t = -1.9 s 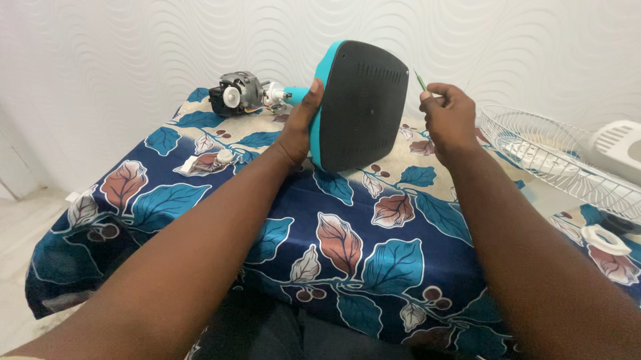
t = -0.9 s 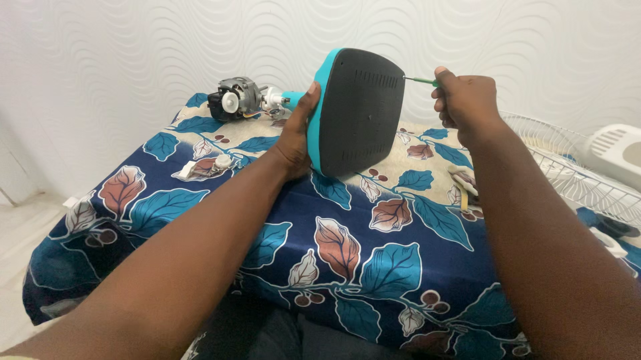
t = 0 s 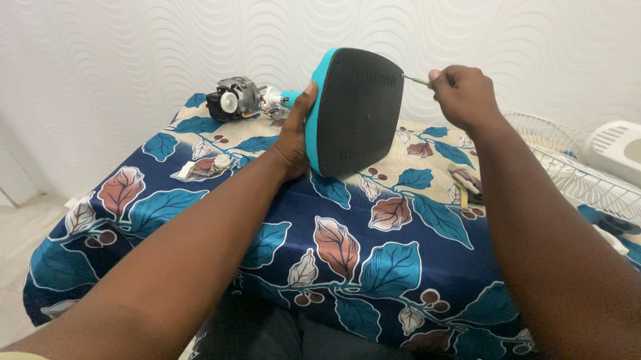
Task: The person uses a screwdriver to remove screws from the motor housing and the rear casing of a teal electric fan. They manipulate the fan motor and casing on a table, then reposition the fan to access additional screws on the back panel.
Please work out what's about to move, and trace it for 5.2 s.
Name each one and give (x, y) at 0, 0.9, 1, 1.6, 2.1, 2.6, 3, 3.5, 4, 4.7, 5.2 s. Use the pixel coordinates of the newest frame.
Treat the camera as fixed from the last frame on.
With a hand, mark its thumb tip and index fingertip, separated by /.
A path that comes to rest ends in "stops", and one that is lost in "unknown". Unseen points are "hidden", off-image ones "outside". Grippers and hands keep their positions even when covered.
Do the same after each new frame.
green screwdriver: (428, 83) (417, 63) (417, 62) (408, 63) (404, 66) (415, 61) (419, 62) (421, 60) (418, 61) (424, 61) (415, 59)
right hand: (431, 75)/(433, 86) (405, 76)/(407, 89) (406, 75)/(406, 88) (406, 76)/(406, 88) (405, 74)/(405, 87) (418, 62)/(410, 76) (405, 75)/(404, 82) (403, 76)/(406, 80) (406, 79)/(407, 83) (402, 74)/(405, 81) (400, 80)/(409, 83)

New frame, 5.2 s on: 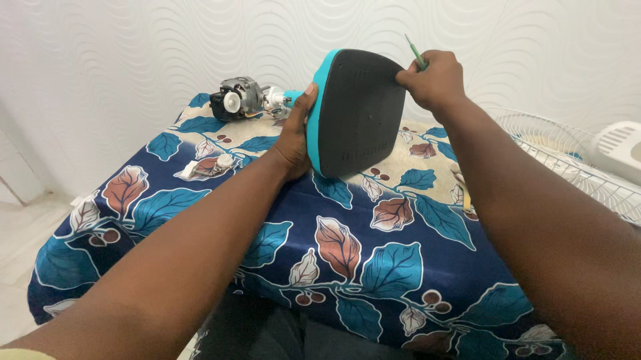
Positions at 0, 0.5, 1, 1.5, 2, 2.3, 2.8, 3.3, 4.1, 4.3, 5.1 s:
green screwdriver: (419, 57) (421, 58) (421, 58) (428, 55) (431, 85) (436, 87) (441, 87) (442, 86) (443, 85) (443, 85) (436, 86)
left hand: (310, 86)/(350, 93) (310, 86)/(350, 91) (310, 86)/(350, 91) (297, 79)/(349, 89) (300, 79)/(353, 92) (304, 81)/(351, 95) (309, 81)/(354, 94) (322, 92)/(355, 102) (324, 95)/(357, 106) (326, 96)/(358, 108) (322, 91)/(356, 105)
right hand: (403, 79)/(413, 82) (408, 72)/(407, 79) (407, 73)/(405, 83) (408, 72)/(408, 76) (423, 94)/(433, 89) (436, 93)/(440, 90) (441, 87)/(441, 88) (442, 85)/(443, 86) (451, 73)/(451, 92) (443, 75)/(454, 85) (439, 84)/(447, 81)

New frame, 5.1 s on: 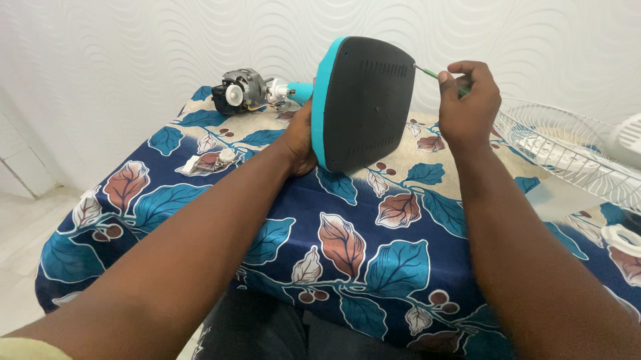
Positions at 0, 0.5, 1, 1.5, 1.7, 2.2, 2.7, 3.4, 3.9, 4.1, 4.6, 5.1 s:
green screwdriver: (441, 78) (435, 79) (430, 54) (432, 44) (425, 46) (418, 58) (414, 63) (426, 73) (454, 75) (454, 71) stops
right hand: (444, 76)/(452, 72) (438, 85)/(445, 85) (413, 62)/(418, 78) (413, 61)/(411, 71) (411, 63)/(412, 74) (413, 68)/(420, 66) (410, 71)/(419, 66) (428, 84)/(426, 82) (458, 68)/(459, 72) (456, 67)/(456, 71) (451, 63)/(454, 66) (451, 63)/(453, 65)

